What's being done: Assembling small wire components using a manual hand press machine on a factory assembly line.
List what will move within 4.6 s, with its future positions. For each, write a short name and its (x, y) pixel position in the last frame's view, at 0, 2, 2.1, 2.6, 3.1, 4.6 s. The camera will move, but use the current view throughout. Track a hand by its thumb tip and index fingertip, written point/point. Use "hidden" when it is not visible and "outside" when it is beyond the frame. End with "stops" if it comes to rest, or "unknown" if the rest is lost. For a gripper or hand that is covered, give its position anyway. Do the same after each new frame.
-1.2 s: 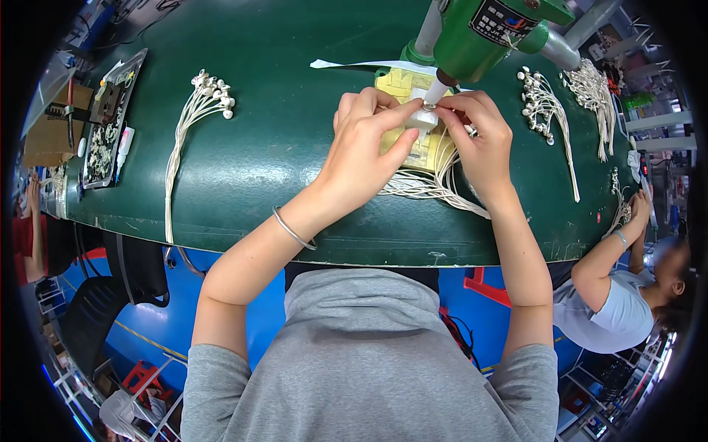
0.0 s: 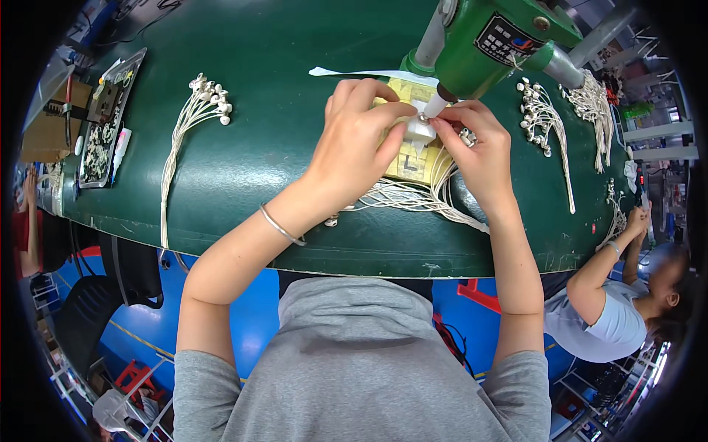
metal press lever: (603, 34) (618, 60) (626, 101) (626, 105) (594, 38) (600, 38)
left hand: (399, 128)/(411, 112) (417, 122)/(416, 110) (414, 121)/(416, 109) (362, 144)/(376, 112) (331, 204)/(342, 180) (347, 198)/(348, 182)

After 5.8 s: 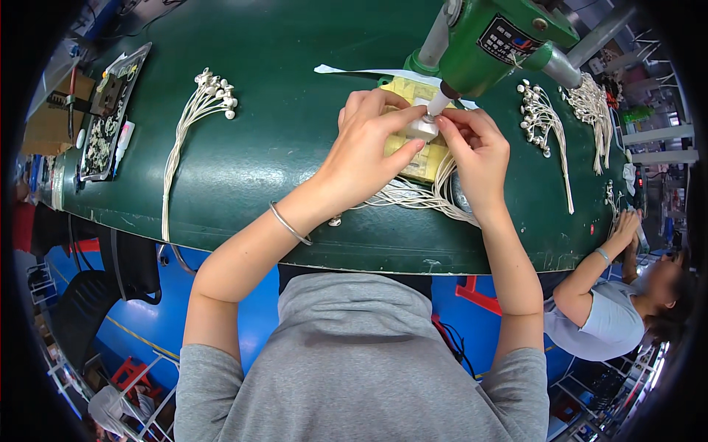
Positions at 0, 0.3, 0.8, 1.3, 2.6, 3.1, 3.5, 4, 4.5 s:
metal press lever: (601, 35) (601, 35) (601, 35) (601, 35) (601, 35) (589, 42) (598, 59) (611, 95) (596, 41)
left hand: (415, 145)/(420, 113) (413, 149)/(420, 113) (411, 148)/(423, 111) (390, 143)/(421, 109) (422, 122)/(420, 106) (421, 117)/(418, 107) (414, 117)/(413, 107) (359, 138)/(367, 114) (336, 217)/(342, 200)

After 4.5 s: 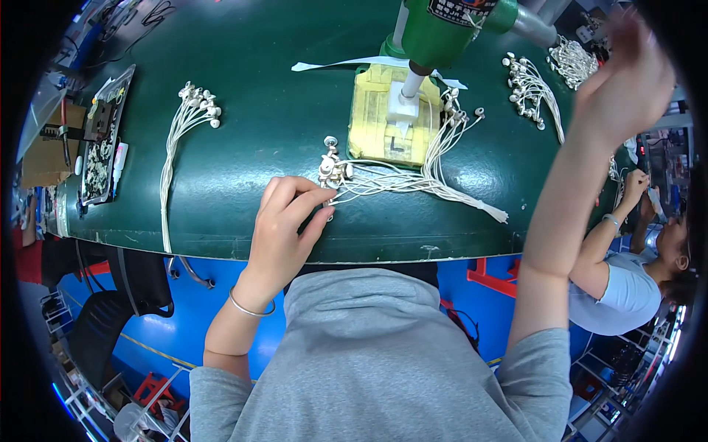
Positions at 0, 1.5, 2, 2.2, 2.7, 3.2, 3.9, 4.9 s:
white wired earbud: hidden (357, 178) (390, 131) (395, 115) (404, 101) stops
left hand: (324, 213)/(327, 195) (341, 158)/(353, 160) (379, 138)/(386, 125) (385, 124)/(393, 107) (386, 117)/(393, 86) (387, 137)/(401, 105) (386, 136)/(399, 93) (360, 122)/(386, 96)

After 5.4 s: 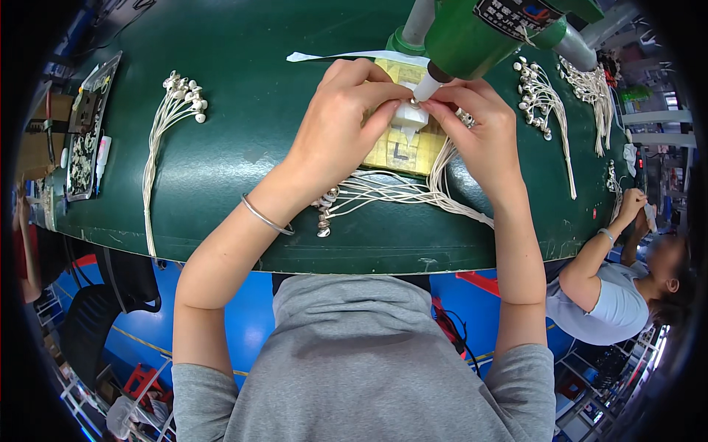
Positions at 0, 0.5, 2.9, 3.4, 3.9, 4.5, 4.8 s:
white wired earbud: (414, 102) (416, 102) (430, 111) (430, 111) (420, 107) hidden hidden
white wired earbud: hidden hidden hidden hidden hidden (338, 170) (361, 160)

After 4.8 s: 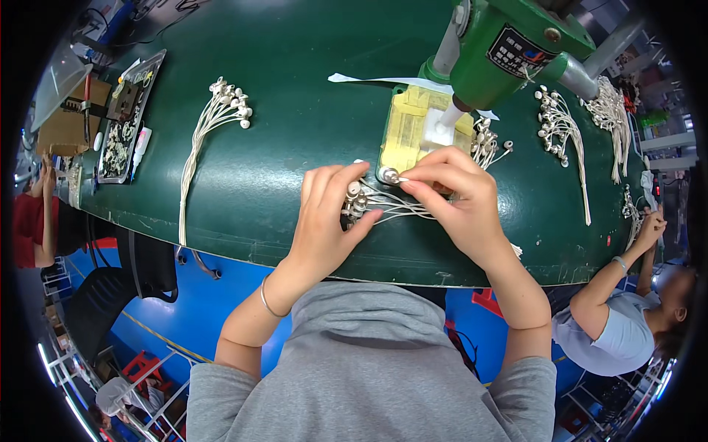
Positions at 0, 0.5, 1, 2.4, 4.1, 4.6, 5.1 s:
white wired earbud: (391, 176) (427, 177) (444, 126) (442, 125) (441, 131) (435, 134) (435, 134)
left hand: (369, 208)/(369, 165) (412, 189)/(417, 165) (420, 161)/(429, 121) (423, 134)/(434, 121) (437, 127)/(435, 112) (377, 151)/(382, 126) (360, 200)/(364, 174)
right hand: (408, 189)/(408, 178) (439, 185)/(437, 171) (457, 132)/(455, 123) (458, 132)/(458, 121) unknown

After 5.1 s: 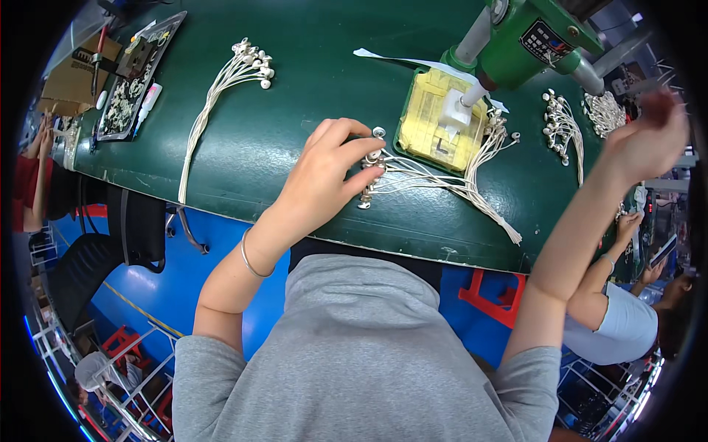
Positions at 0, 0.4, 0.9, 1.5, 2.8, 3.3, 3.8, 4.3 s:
white wired earbud: (461, 105) (486, 110) (526, 122) hidden hidden hidden hidden hidden
white wired earbud: hidden hidden hidden (434, 178) (464, 112) stops
left hand: (375, 169)/(381, 145) (359, 163)/(363, 152) (382, 166)/(387, 146) (424, 172)/(438, 141) (433, 142)/(454, 108) (438, 146)/(463, 119) (425, 132)/(454, 114) (432, 112)/(448, 101)

